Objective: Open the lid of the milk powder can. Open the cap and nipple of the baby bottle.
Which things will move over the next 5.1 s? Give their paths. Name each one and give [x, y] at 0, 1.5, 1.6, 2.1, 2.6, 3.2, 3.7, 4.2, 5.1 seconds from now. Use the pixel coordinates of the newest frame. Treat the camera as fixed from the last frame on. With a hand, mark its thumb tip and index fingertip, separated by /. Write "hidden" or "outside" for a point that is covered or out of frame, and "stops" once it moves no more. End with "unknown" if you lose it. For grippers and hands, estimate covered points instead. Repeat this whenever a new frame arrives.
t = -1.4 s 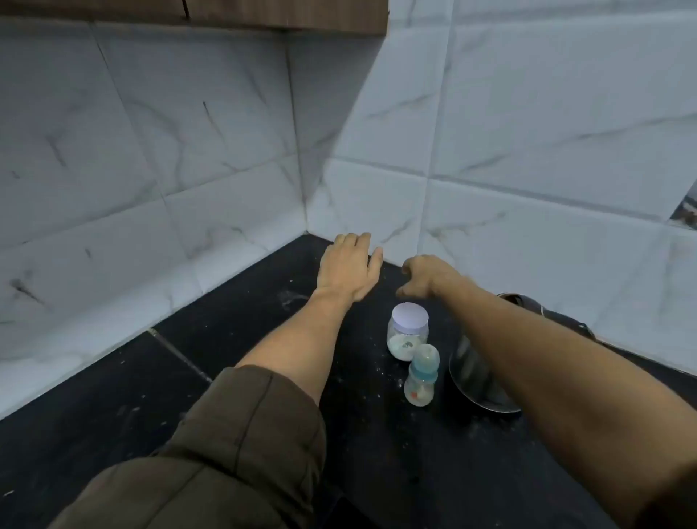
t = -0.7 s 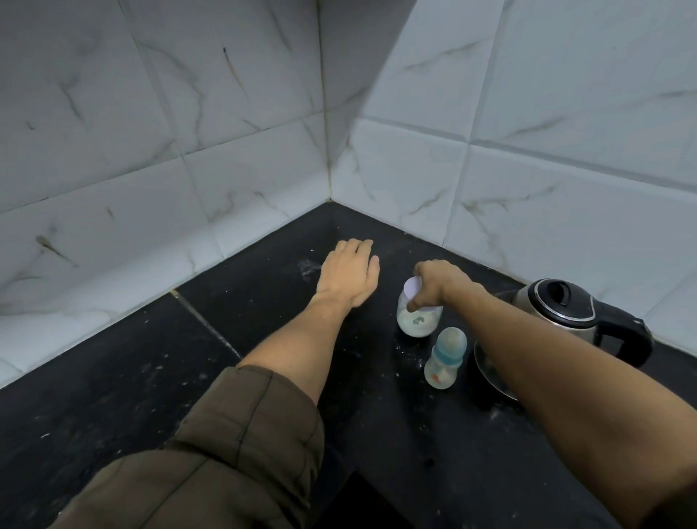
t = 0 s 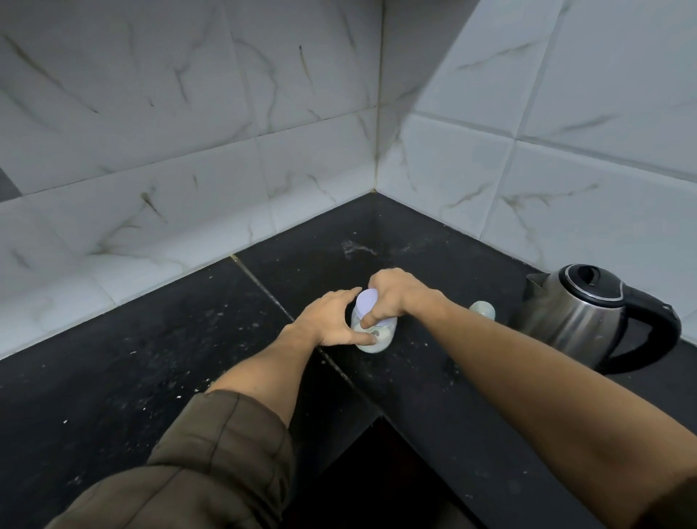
clear milk powder jar: [375, 334] [367, 344] [367, 346] [367, 345] [368, 345] [367, 333] stops
lavender jar lid: [368, 302] [360, 314] [360, 318] [358, 316] [357, 310] [395, 276] [388, 300] [394, 307] [394, 307]
baby bottle body: [465, 349] [465, 349] [465, 349] [465, 349] [465, 349] [465, 349] [465, 349] [465, 349] [441, 340]
clear bottle cap: [482, 311] [482, 311] [482, 311] [482, 311] [482, 311] [482, 311] [482, 311] [482, 311] [460, 300]
nipple with teal ring: [476, 326] [476, 326] [476, 326] [476, 326] [476, 326] [476, 326] [476, 326] [476, 326] [453, 319]
left hand: [374, 341]/[362, 293] [380, 351]/[368, 324] [380, 351]/[368, 325] [380, 351]/[367, 327] [377, 350]/[365, 326] [352, 296]/[341, 289] [346, 279]/[336, 272] [416, 273]/[399, 249] [473, 333]/[454, 320]
right hand: [364, 329]/[376, 304] [361, 337]/[369, 315] [375, 338]/[356, 317] [367, 336]/[354, 306] [372, 333]/[352, 301] [388, 291]/[406, 271] [390, 320]/[404, 301] [458, 282]/[456, 279] [443, 312]/[471, 312]

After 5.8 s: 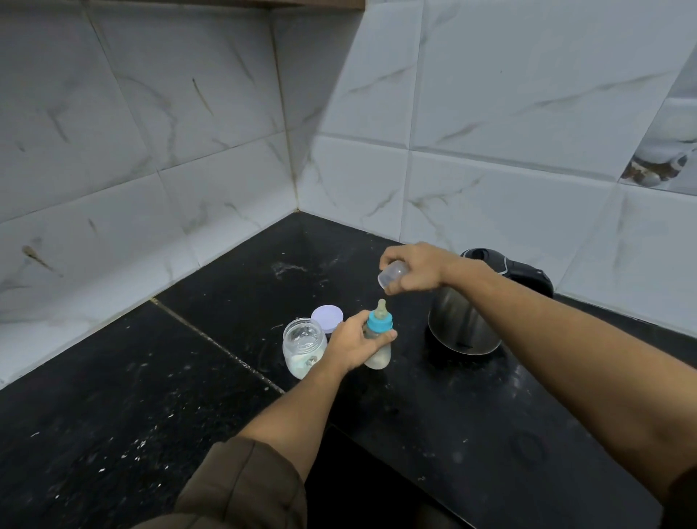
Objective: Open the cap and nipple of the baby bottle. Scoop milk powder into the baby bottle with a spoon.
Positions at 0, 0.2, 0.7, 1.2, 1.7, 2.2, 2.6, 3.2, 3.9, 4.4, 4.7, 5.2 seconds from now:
baby bottle body: [378, 349] [373, 336] [368, 353] [372, 359] [376, 357] [379, 356] [380, 364] stops
clear bottle cap: [392, 274] [402, 284] [390, 317] [402, 345] stops
nipple with teal ring: [380, 319] [373, 306] [370, 326] [376, 332] [377, 334] [385, 331] [384, 340] [380, 337] [381, 344] [438, 366] [449, 396] [449, 398]
left hand: [397, 334]/[382, 325] [388, 319]/[373, 310] [384, 342]/[369, 325] [391, 347]/[373, 329] [398, 348]/[377, 331] [400, 352]/[381, 339] [399, 361]/[383, 344] [397, 360]/[379, 344] [395, 366]/[378, 346] [398, 370]/[375, 341] [392, 330]/[365, 308] [349, 294]/[318, 268]
right hand: [389, 293]/[387, 275] [399, 299]/[403, 279] [398, 330]/[389, 312] [410, 354]/[397, 329] [379, 342]/[382, 327] [380, 348]/[396, 331] [403, 351]/[371, 333] [382, 350]/[374, 323] [383, 352]/[385, 335] [445, 376]/[447, 359] [451, 405]/[452, 378] [398, 336]/[412, 321]

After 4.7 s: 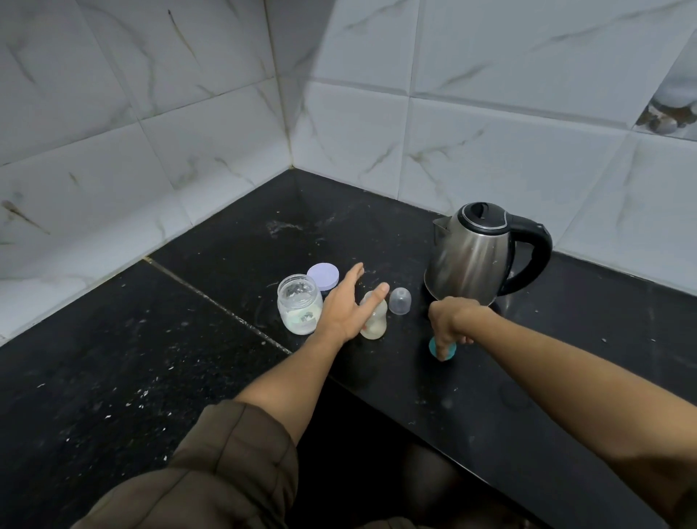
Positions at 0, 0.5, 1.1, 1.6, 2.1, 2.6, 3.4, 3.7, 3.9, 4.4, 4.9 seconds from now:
clear milk powder jar: [300, 304] [300, 304] [295, 305] [279, 286] [285, 280] [293, 280] [297, 282] [292, 280] [290, 277] [287, 289] [289, 302]
small pale green scoop: hidden hidden hidden hidden hidden hidden hidden [305, 273] [306, 271] [304, 273] [324, 262]
left hand: [387, 284]/[360, 264] [343, 248]/[311, 222] [313, 319]/[292, 282] [307, 299]/[288, 273] [306, 298]/[292, 263] [315, 295]/[299, 264] [317, 298]/[303, 262] [313, 294]/[294, 260] [311, 293]/[291, 261] [308, 302]/[285, 276] [321, 301]/[261, 245]
right hand: [443, 357]/[445, 332] [393, 290]/[407, 276] [314, 285]/[300, 294] [315, 300]/[308, 302] [309, 294]/[314, 288] [318, 269]/[316, 269] [323, 277]/[325, 282] [322, 266]/[318, 275] [331, 264]/[323, 267] [333, 267]/[329, 268] [350, 259]/[345, 257]

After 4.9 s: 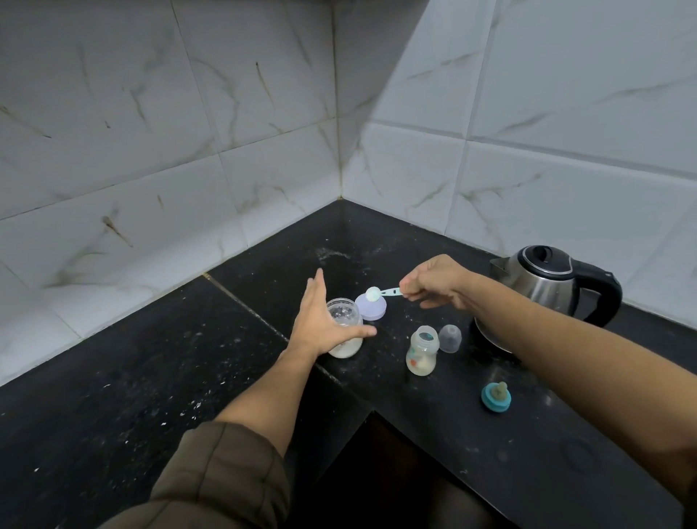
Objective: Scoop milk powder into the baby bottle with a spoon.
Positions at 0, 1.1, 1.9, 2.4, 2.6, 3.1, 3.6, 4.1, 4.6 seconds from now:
baby bottle body: [423, 351] [430, 343] [431, 330] [423, 348] [420, 348] stops
small pale green scoop: [381, 293] [444, 317] [444, 310] [441, 295] [433, 291] [395, 268] [343, 315] hidden hidden
left hand: [376, 333]/[320, 272] [442, 352]/[427, 338] [445, 339]/[429, 322] [436, 364]/[423, 343] [434, 367]/[417, 340] [365, 257]/[347, 242] [321, 267]/[304, 255] [329, 266]/[314, 254] [376, 256]/[364, 242]
right hand: [407, 293]/[402, 291] [470, 315]/[465, 314] [476, 312]/[468, 315] [467, 294]/[463, 293] [462, 290]/[456, 289] [416, 267]/[412, 266] [353, 300]/[346, 309] [352, 302]/[348, 310] [416, 257]/[408, 261]

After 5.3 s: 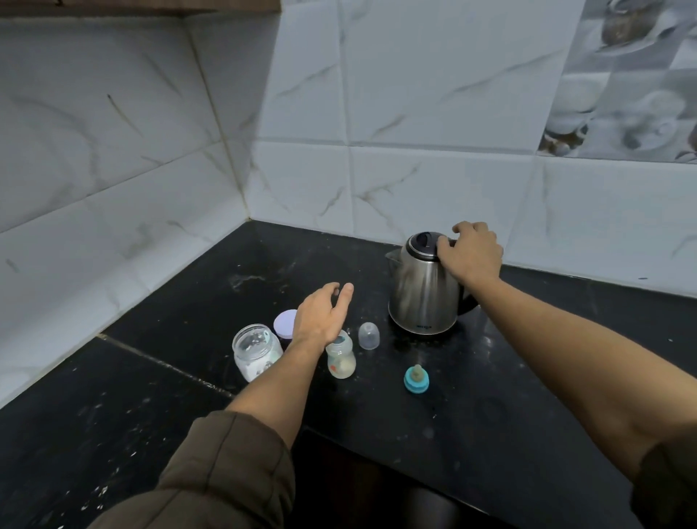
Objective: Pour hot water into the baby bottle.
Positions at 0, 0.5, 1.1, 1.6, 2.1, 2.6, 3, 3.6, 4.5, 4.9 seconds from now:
baby bottle body: [341, 357] [341, 357] [341, 354] [363, 316] [377, 294] [372, 290] [364, 293] [358, 296] [352, 301] [354, 301]
steel electric kettle: [425, 286] [427, 289] [429, 295] [430, 297] [442, 293] [441, 277] [434, 279] [428, 276] stops
left hand: [348, 285]/[338, 286] [348, 292]/[337, 298] [352, 363]/[337, 343] [376, 320]/[359, 304] [390, 296]/[375, 279] [384, 292]/[374, 279] [375, 298]/[366, 283] [370, 302]/[361, 286] [363, 306]/[354, 290] [365, 307]/[356, 289]
right hand: [445, 238]/[457, 234] [442, 239]/[463, 250] [464, 246]/[469, 279] [470, 250]/[475, 284] [467, 235]/[484, 255] [444, 213]/[464, 232] [427, 212]/[446, 230] [414, 210]/[433, 228] [407, 213]/[426, 231] [408, 212]/[427, 231]

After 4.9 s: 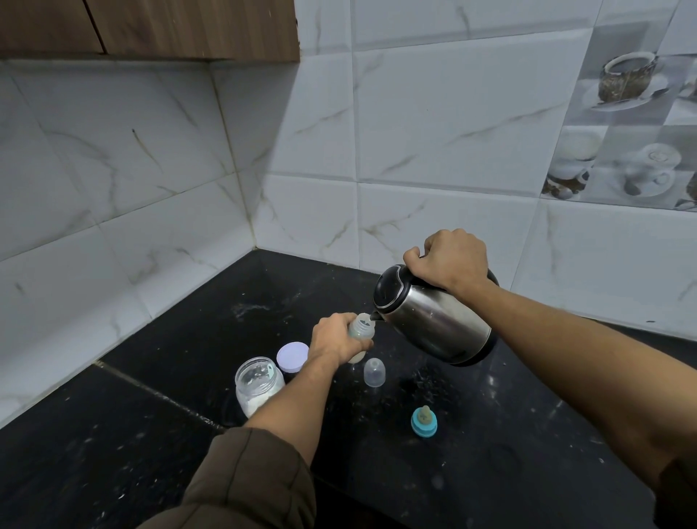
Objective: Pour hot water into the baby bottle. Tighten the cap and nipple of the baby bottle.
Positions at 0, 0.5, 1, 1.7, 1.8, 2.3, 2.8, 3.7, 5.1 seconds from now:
baby bottle body: [360, 336] [360, 338] [358, 339] [359, 340] [359, 340] [357, 341] [357, 341] [373, 326] [353, 350]
steel electric kettle: [432, 316] [432, 318] [430, 318] [430, 318] [431, 318] [429, 319] [427, 317] [427, 318] [427, 336]
left hand: [372, 343]/[363, 324] [373, 345]/[363, 327] [371, 346]/[361, 329] [372, 347]/[361, 329] [372, 348]/[361, 329] [371, 349]/[360, 329] [370, 349]/[359, 328] [386, 330]/[371, 312] [365, 354]/[349, 337]
right hand: [418, 250]/[436, 269] [418, 251]/[436, 270] [414, 253]/[433, 271] [414, 253]/[433, 272] [415, 253]/[432, 271] [412, 255]/[431, 274] [410, 255]/[430, 272] [455, 263]/[468, 286] [387, 324]/[386, 322]

